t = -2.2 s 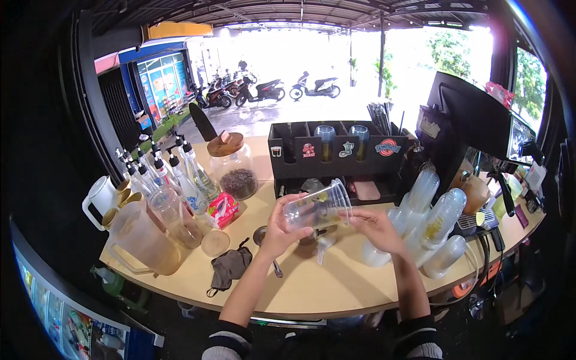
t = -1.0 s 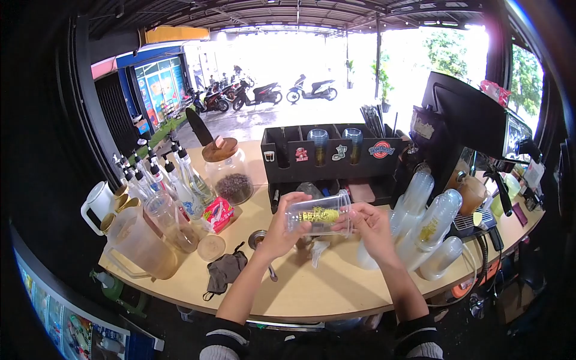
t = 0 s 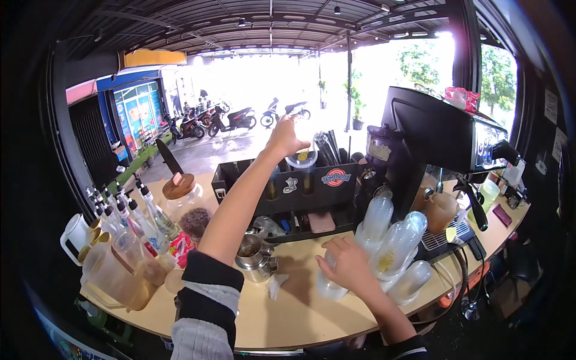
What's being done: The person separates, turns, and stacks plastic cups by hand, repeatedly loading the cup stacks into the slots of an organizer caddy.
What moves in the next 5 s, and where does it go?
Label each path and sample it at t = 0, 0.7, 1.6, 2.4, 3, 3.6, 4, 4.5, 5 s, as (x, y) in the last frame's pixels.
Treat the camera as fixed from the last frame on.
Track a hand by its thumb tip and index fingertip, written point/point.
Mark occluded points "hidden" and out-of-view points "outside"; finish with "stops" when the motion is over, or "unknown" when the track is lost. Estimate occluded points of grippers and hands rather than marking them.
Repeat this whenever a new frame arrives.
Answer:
clear plastic cup with yellow logo: (301, 147) (308, 161) stops
clear plastic cup with yellow logo: hidden hidden hidden (337, 255) (295, 270) (254, 256) (251, 255) (255, 255) (260, 244)
left hand: (308, 143)/(297, 115) (312, 169)/(301, 151) (321, 261)/(310, 234) (343, 292)/(328, 264) (301, 294)/(254, 242) (248, 270)/(235, 241) (240, 272)/(232, 237) (242, 268)/(235, 236) (245, 242)/(234, 216)
right hand: (321, 258)/(327, 249) (323, 257)/(328, 249) (332, 258)/(341, 234) (330, 290)/(352, 248) (324, 285)/(322, 248) (283, 265)/(275, 252) (278, 260)/(271, 252) (283, 258)/(275, 251) (284, 261)/(278, 250)

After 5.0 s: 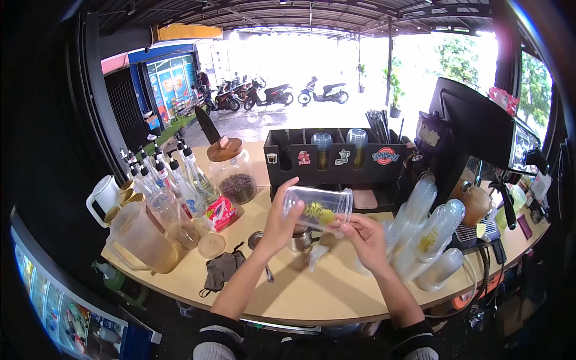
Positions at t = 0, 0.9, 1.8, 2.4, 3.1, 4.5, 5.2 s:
clear plastic cup with yellow logo: (318, 209) (323, 136) stops
clear plastic cup with yellow logo: hidden hidden hidden (377, 242) (380, 227) (323, 198) (357, 132)
left hand: (305, 204)/(293, 179) (328, 140)/(320, 118) (328, 134)/(321, 112) (373, 278)/(361, 237) (377, 272)/(360, 233) (330, 218)/(312, 166) (324, 179)/(316, 143)
right hand: (342, 227)/(336, 215) (365, 232)/(373, 225) (366, 231)/(374, 224) (366, 269)/(399, 235) (377, 255)/(403, 215) (321, 218)/(322, 182) (347, 120)/(357, 107)

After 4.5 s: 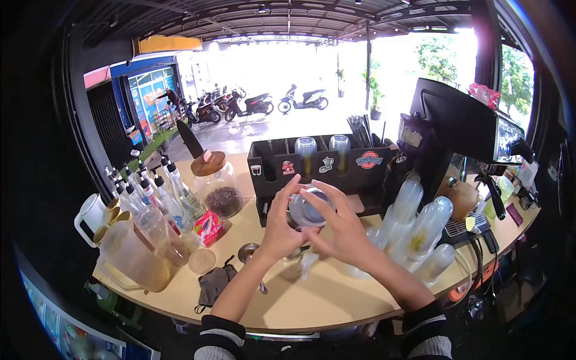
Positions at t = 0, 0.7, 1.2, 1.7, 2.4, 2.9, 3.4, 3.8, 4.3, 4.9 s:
clear plastic cup with yellow logo: (311, 207) (340, 138) (339, 141) stops
clear plastic cup with yellow logo: hidden hidden hidden hidden (373, 242) (359, 242) (370, 240) (379, 230) (359, 240) (361, 240)
short stack of clear plastic cups: (364, 258) (364, 258) (364, 258) (364, 258) (366, 253) (356, 254) (360, 253) (351, 261) (355, 255) (349, 264)
left hand: (319, 227)/(297, 176) (310, 187)/(300, 152) (309, 187)/(300, 152) (309, 183)/(297, 151) (372, 275)/(360, 239) (367, 275)/(347, 229) (364, 276)/(346, 230) (360, 280)/(339, 238) (359, 271)/(347, 240) (355, 280)/(345, 250)
right hand: (310, 227)/(309, 192) (329, 128)/(338, 114) (329, 148)/(339, 137) (330, 137)/(339, 136) (378, 252)/(395, 224) (352, 271)/(385, 228) (354, 269)/(368, 238) (361, 259)/(373, 231) (349, 268)/(368, 237) (348, 265)/(370, 231)

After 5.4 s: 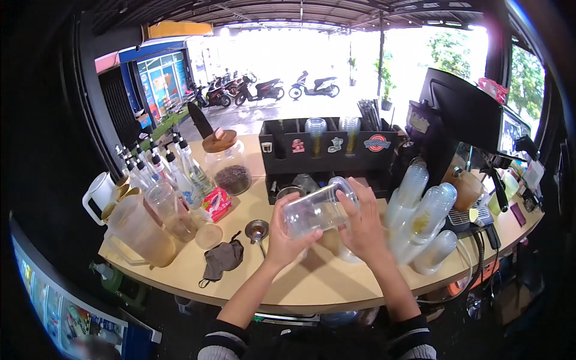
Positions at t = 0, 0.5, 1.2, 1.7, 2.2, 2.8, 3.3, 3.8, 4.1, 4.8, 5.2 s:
clear plastic cup with yellow logo: (318, 210) (275, 225) (271, 228) (292, 212) (311, 105) (315, 125) stops
clear plastic cup with yellow logo: hidden hidden hidden hidden hidden hidden hidden (362, 233) (367, 226) (371, 225) (372, 231)
short stack of clear plastic cups: (349, 247) (349, 247) (349, 247) (349, 247) (359, 238) (357, 236) (358, 237) (357, 243) (358, 240) (360, 238) (359, 244)
left hand: (320, 235)/(294, 193) (268, 248)/(253, 212) (258, 240)/(254, 215) (277, 208)/(267, 184) (316, 105)/(298, 79) (321, 130)/(306, 110) (318, 126)/(306, 102) (351, 221)/(351, 197) (364, 248)/(346, 216) (364, 259)/(355, 226) (364, 264)/(347, 224)
right hand: (343, 222)/(341, 189) (298, 229)/(295, 220) (292, 236)/(288, 226) (316, 233)/(309, 219) (359, 215)/(356, 215) (358, 215)/(355, 214) (360, 215)/(356, 214) (353, 255)/(373, 212) (358, 256)/(371, 223) (364, 254)/(375, 226) (361, 260)/(372, 227)

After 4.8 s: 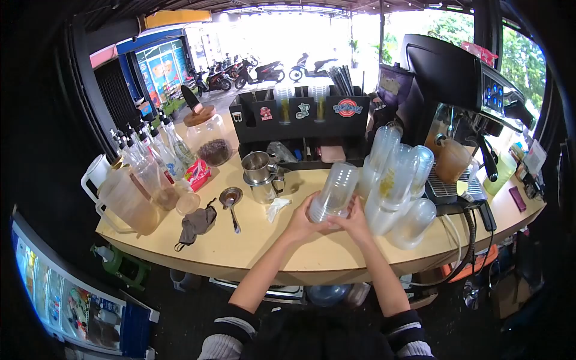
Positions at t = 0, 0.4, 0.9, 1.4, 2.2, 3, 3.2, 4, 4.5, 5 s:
clear plastic cup with yellow logo: (337, 189) (337, 196) (346, 175) (304, 196) (281, 192) (264, 170) (266, 168) (263, 125) (310, 71) (318, 86)
short stack of clear plastic cups: (328, 203) (326, 210) (328, 217) (329, 216) (329, 216) (329, 216) (329, 216) (329, 216) (332, 210) (330, 209)
left hand: (330, 226)/(321, 191) (329, 230)/(312, 188) (337, 234)/(321, 193) (304, 220)/(271, 179) (273, 216)/(266, 176) (254, 180)/(253, 156) (255, 178)/(254, 156) (255, 126)/(244, 107) (312, 69)/(304, 48) (324, 89)/(315, 74)
right hand: (327, 219)/(344, 192) (324, 225)/(340, 192) (325, 202)/(354, 168) (327, 209)/(324, 173) (311, 184)/(300, 179) (289, 165)/(282, 159) (291, 163)/(284, 158) (310, 161)/(311, 147) (321, 178)/(322, 182) (320, 179)/(321, 182)

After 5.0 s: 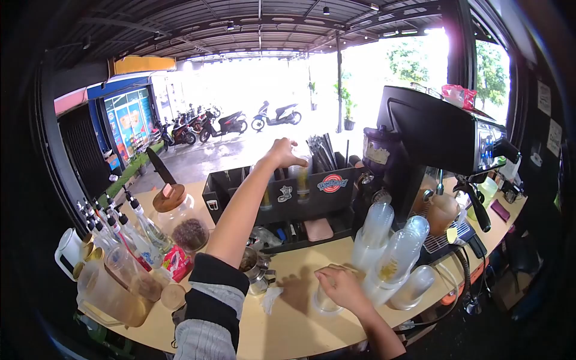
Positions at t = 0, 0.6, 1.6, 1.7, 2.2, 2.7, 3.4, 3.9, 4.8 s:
clear plastic cup with yellow logo: hidden hidden (336, 279) (337, 280) (345, 273) (328, 292) (281, 309) (261, 289) (226, 194)
short stack of clear plastic cups: (329, 294) (330, 294) (321, 289) (320, 291) (318, 302) stops
left hand: (306, 167)/(293, 146) (305, 168)/(287, 142) (333, 314)/(307, 281) (334, 315)/(307, 282) (335, 320)/(310, 293) (332, 318)/(303, 286) (283, 331)/(254, 298) (256, 309)/(243, 272) (220, 200)/(198, 175)
right hand: (319, 276)/(319, 276) (322, 277)/(320, 277) (329, 299)/(329, 280) (328, 300)/(329, 278) (329, 305)/(351, 264) (330, 313)/(353, 271) (319, 297)/(302, 291) (293, 282)/(278, 271) (299, 279)/(301, 258)

